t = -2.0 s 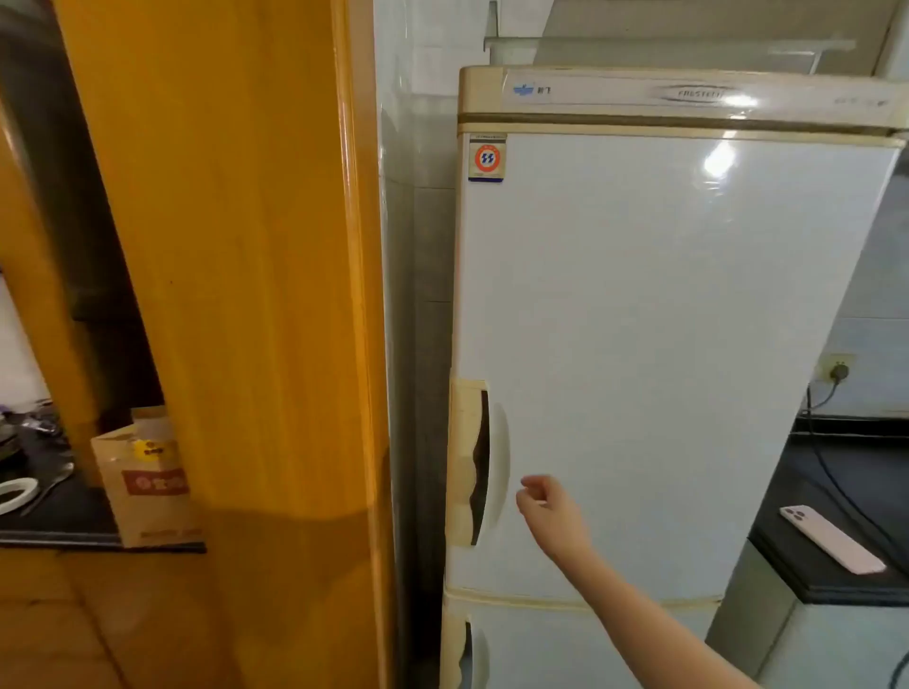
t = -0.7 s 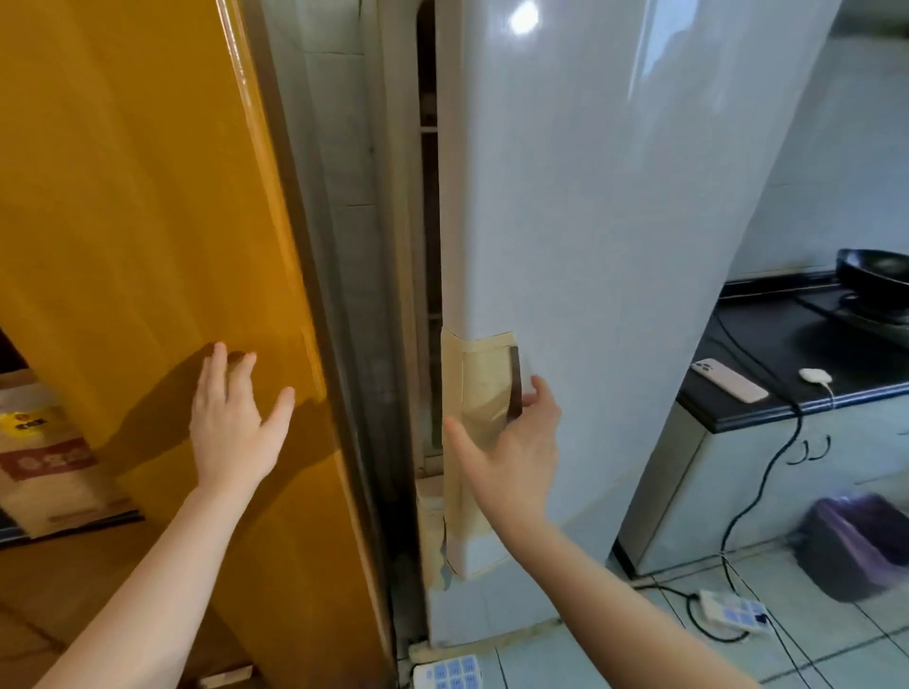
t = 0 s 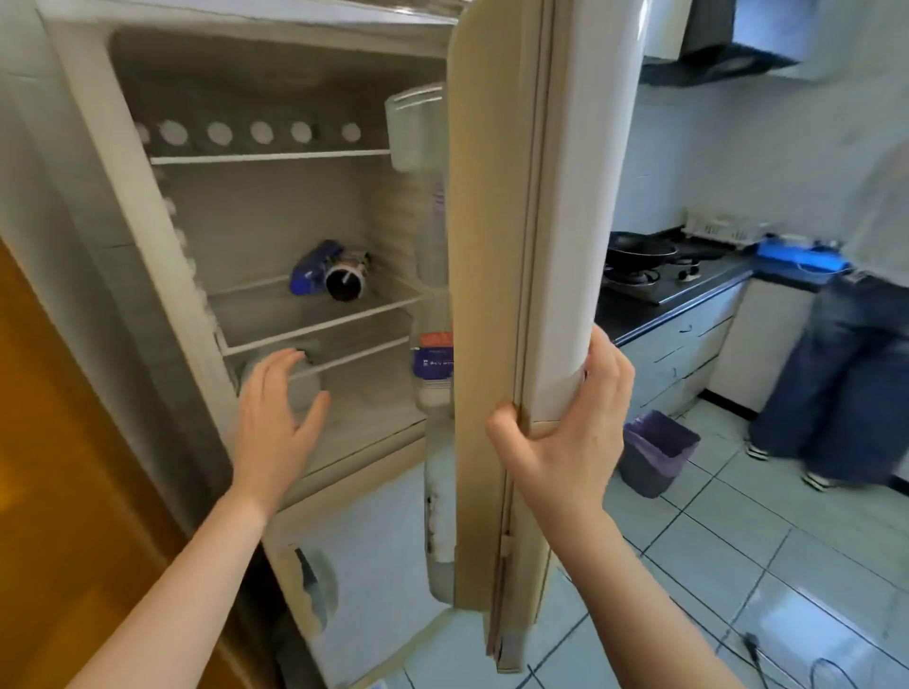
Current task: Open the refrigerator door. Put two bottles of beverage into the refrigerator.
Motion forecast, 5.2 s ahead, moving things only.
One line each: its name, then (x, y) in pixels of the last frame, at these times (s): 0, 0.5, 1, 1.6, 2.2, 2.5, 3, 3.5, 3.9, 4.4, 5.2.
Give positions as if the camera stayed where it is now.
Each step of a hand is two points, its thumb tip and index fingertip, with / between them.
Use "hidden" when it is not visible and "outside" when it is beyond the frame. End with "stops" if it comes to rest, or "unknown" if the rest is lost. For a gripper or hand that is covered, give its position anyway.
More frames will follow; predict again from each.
white upper refrigerator door: (523, 313) (615, 291) (638, 245) (603, 235) (603, 225) (516, 291) stops
blue sports drink bottle: (314, 267) (314, 267) (314, 267) (314, 267) (314, 267) (314, 267) (314, 267) (319, 264) (316, 253) (338, 235) (338, 236)
iced tea bottle with black cap: (347, 276) (347, 276) (347, 276) (347, 276) (347, 276) (347, 276) (347, 276) (352, 277) (347, 255) (372, 239) (369, 240)
left hand: (325, 390)/(305, 350) (490, 356)/(467, 324) (539, 295)/(516, 258) (558, 273)/(544, 223) (561, 268)/(547, 224) (468, 288)/(457, 268) (307, 295)/(294, 287) (314, 286)/(303, 279) (295, 257)/(283, 253) (331, 190)/(325, 194) (340, 238)/(326, 228)
right hand: (507, 402)/(579, 326) (767, 370)/(825, 339) (726, 297)/(732, 280) (663, 293)/(678, 267) (647, 287)/(675, 258) (571, 283)/(584, 255) (386, 293)/(370, 271) (355, 294)/(326, 269) (341, 264)/(340, 233) (364, 212)/(377, 201) (353, 234)/(382, 208)

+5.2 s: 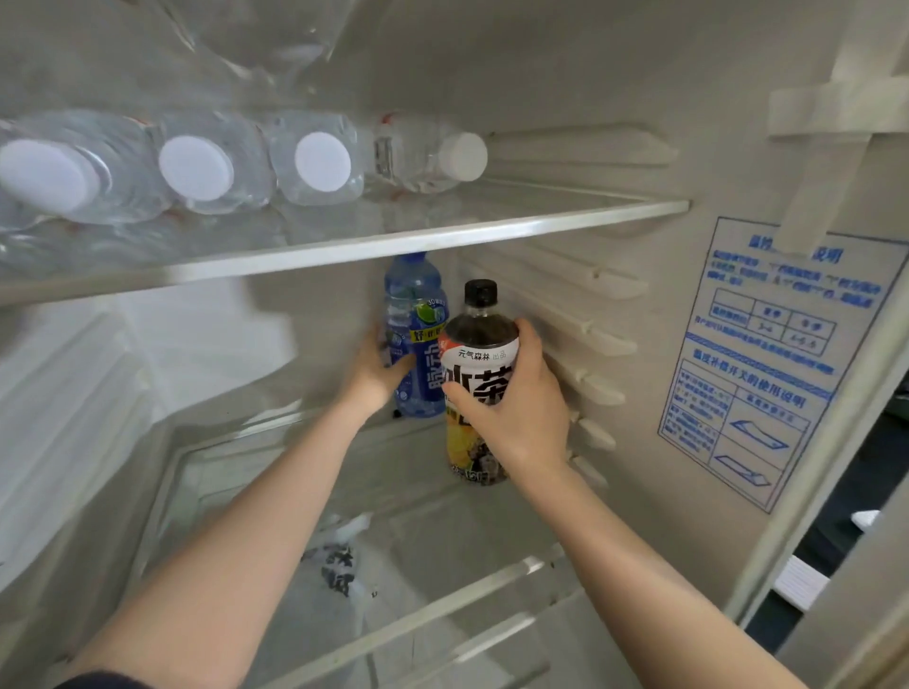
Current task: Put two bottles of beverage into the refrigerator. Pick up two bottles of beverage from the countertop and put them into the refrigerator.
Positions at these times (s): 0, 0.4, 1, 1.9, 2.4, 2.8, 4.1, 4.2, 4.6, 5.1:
blue sports drink bottle: (416, 337) (427, 326) (431, 317) (427, 310) (427, 310) (427, 310) hidden hidden hidden hidden
iced tea bottle with black cap: (479, 386) (481, 384) (475, 361) (477, 356) (481, 356) (486, 385) hidden hidden hidden hidden
left hand: (419, 353)/(395, 328) (422, 353)/(419, 341) (423, 342)/(423, 330) (477, 400)/(454, 371) (446, 427)/(438, 397) (428, 588)/(431, 542) unknown
right hand: (445, 383)/(514, 318) (458, 416)/(521, 368) (464, 389)/(517, 343) (479, 412)/(483, 359) (482, 434)/(479, 398) (573, 593)/(558, 545) unknown

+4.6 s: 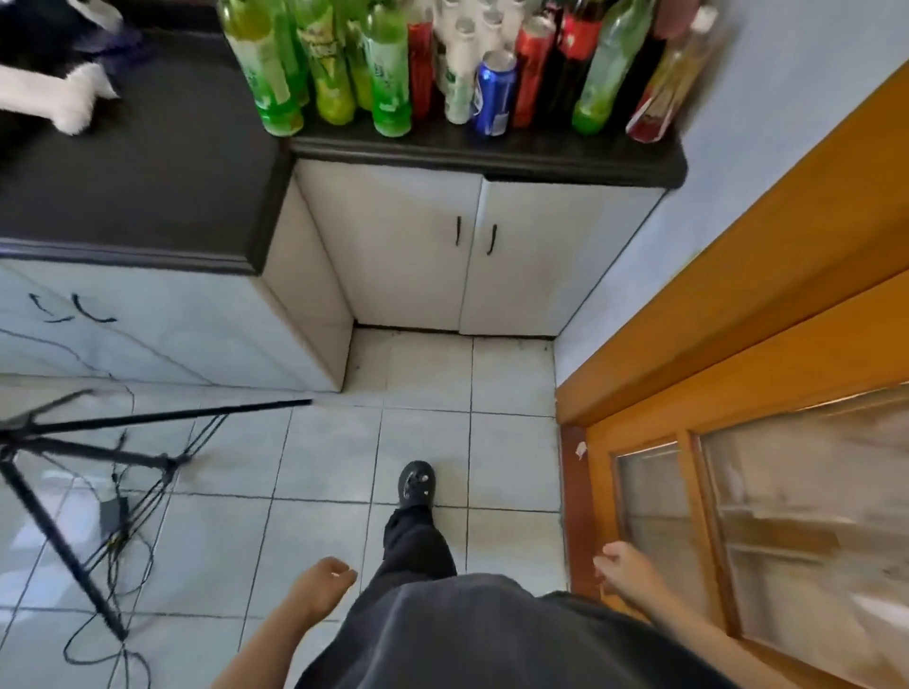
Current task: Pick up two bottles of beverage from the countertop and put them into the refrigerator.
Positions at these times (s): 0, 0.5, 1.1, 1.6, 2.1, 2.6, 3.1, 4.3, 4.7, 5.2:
cola bottle with yellow cap and red label: (575, 50) (575, 50) (575, 50) (575, 44) (575, 56) (524, 110) (380, 255) hidden hidden hidden
green tea bottle with green cap: (612, 64) (612, 64) (612, 64) (600, 76) (605, 90) (576, 122) (440, 216) hidden hidden hidden
left hand: (348, 577)/(335, 590) (395, 329)/(388, 335) (544, 51)/(555, 43) outside outside outside (354, 169)/(318, 139) unknown
right hand: (590, 561)/(599, 556) (572, 390)/(572, 388) (634, 91)/(635, 76) outside outside/(641, 8) (602, 2)/(593, 9) (415, 114)/(401, 133) unknown

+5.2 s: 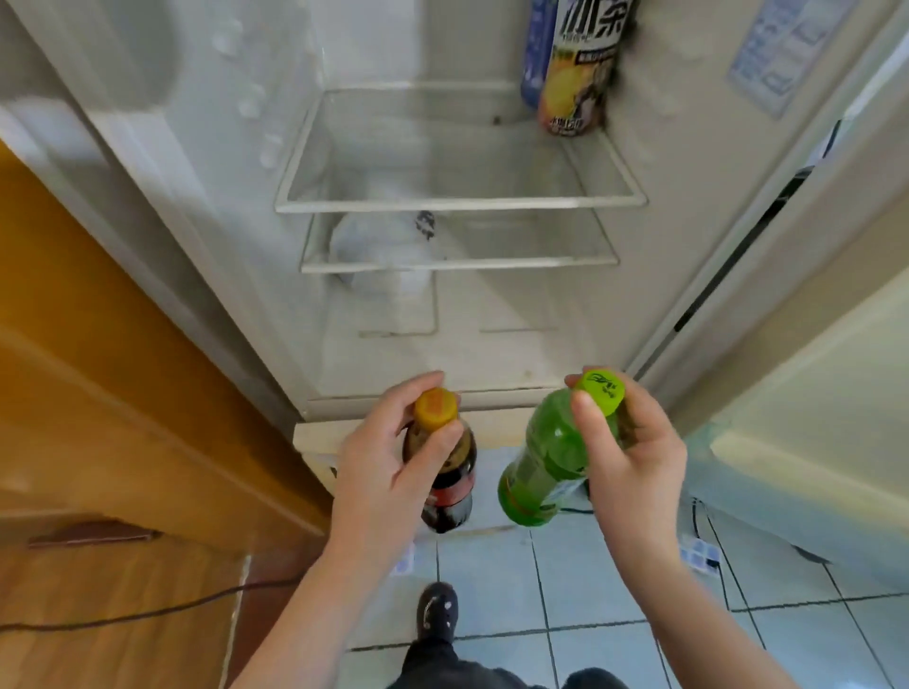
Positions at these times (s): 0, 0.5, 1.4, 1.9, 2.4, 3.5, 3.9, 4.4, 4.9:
cola bottle with yellow cap and red label: (443, 466) (457, 108) (493, 25) (471, 37) (457, 11) (457, 105) hidden hidden hidden
green tea bottle with green cap: (554, 452) (568, 143) (553, 64) (535, 65) (515, 30) (505, 112) hidden hidden hidden
left hand: (459, 425)/(447, 377) outside outside (479, 136)/(461, 91) (464, 111)/(443, 77) (521, 445)/(529, 440) (450, 589)/(440, 596) outside outside
right hand: (576, 396)/(571, 378) (597, 32)/(596, 26) outside (510, 123)/(555, 60) (491, 95)/(537, 41) (585, 497)/(585, 478) outside outside outside

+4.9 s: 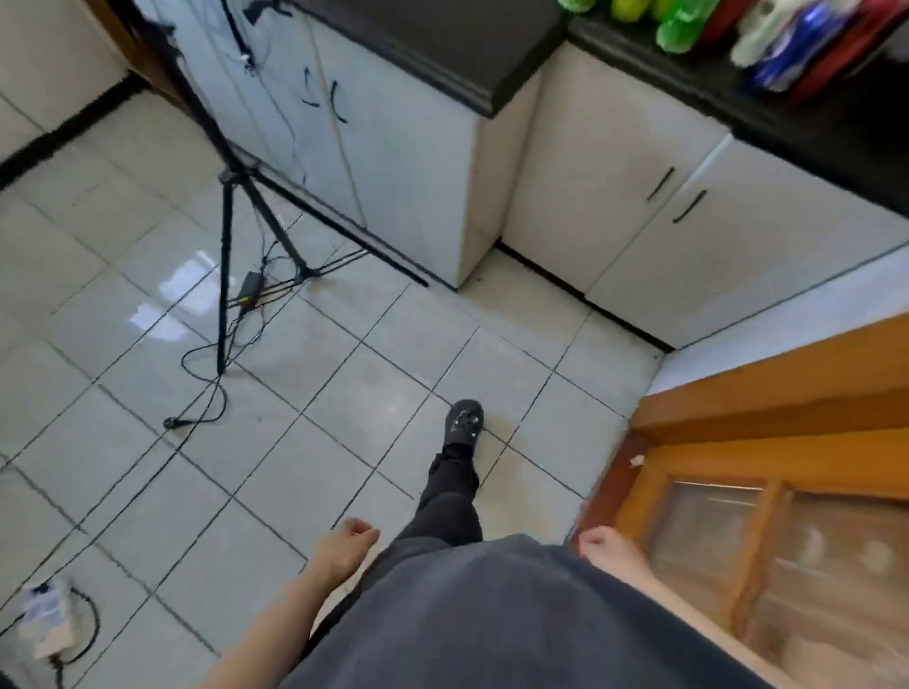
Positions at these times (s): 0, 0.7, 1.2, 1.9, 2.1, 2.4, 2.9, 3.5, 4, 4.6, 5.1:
Pepsi bottle with blue cap: hidden outside outside outside outside outside outside (809, 67) (648, 192) (559, 425) outside
amber drink bottle with white cap: hidden outside outside outside outside outside outside outside (784, 101) (694, 290) (497, 566)
left hand: (373, 535)/(371, 545) (551, 297)/(541, 304) (819, 104)/(828, 103) outside outside outside outside outside (728, 14)/(705, 31) (630, 363)/(593, 339) outside
right hand: (582, 543)/(575, 551) (698, 391)/(691, 395) outside outside outside outside outside outside outside/(786, 24) (724, 208)/(690, 217) (440, 611)/(432, 602)

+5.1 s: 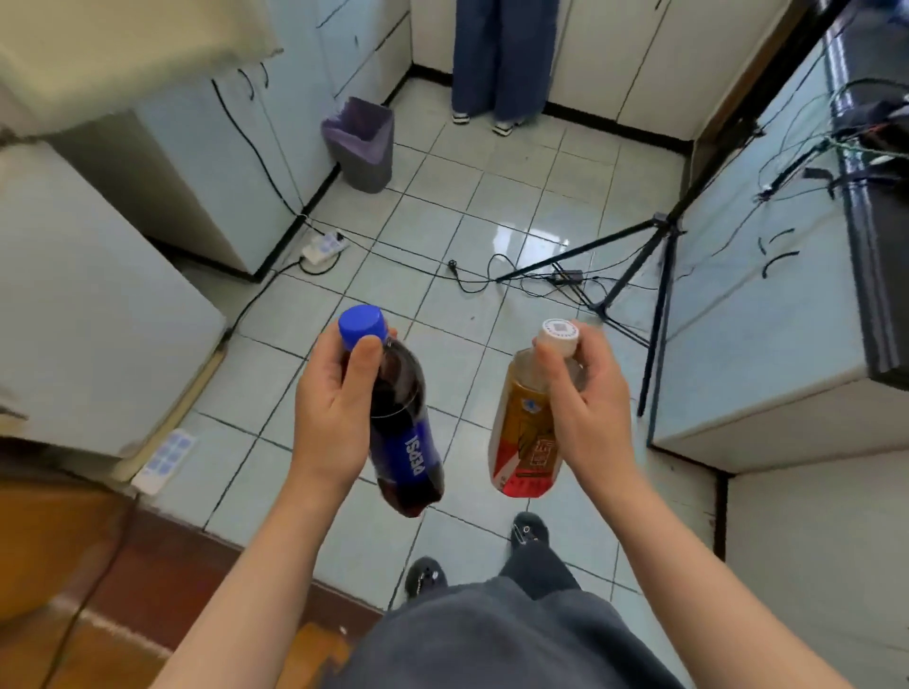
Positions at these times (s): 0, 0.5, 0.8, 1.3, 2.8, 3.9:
Pepsi bottle with blue cap: (398, 419) (185, 343) (46, 298) outside outside outside
amber drink bottle with white cap: (533, 416) (272, 274) (132, 187) outside outside outside
left hand: (371, 335)/(393, 326) (76, 256)/(99, 255) outside outside outside outside
right hand: (542, 339)/(534, 344) (239, 212)/(234, 212) (77, 137)/(72, 139) outside outside outside

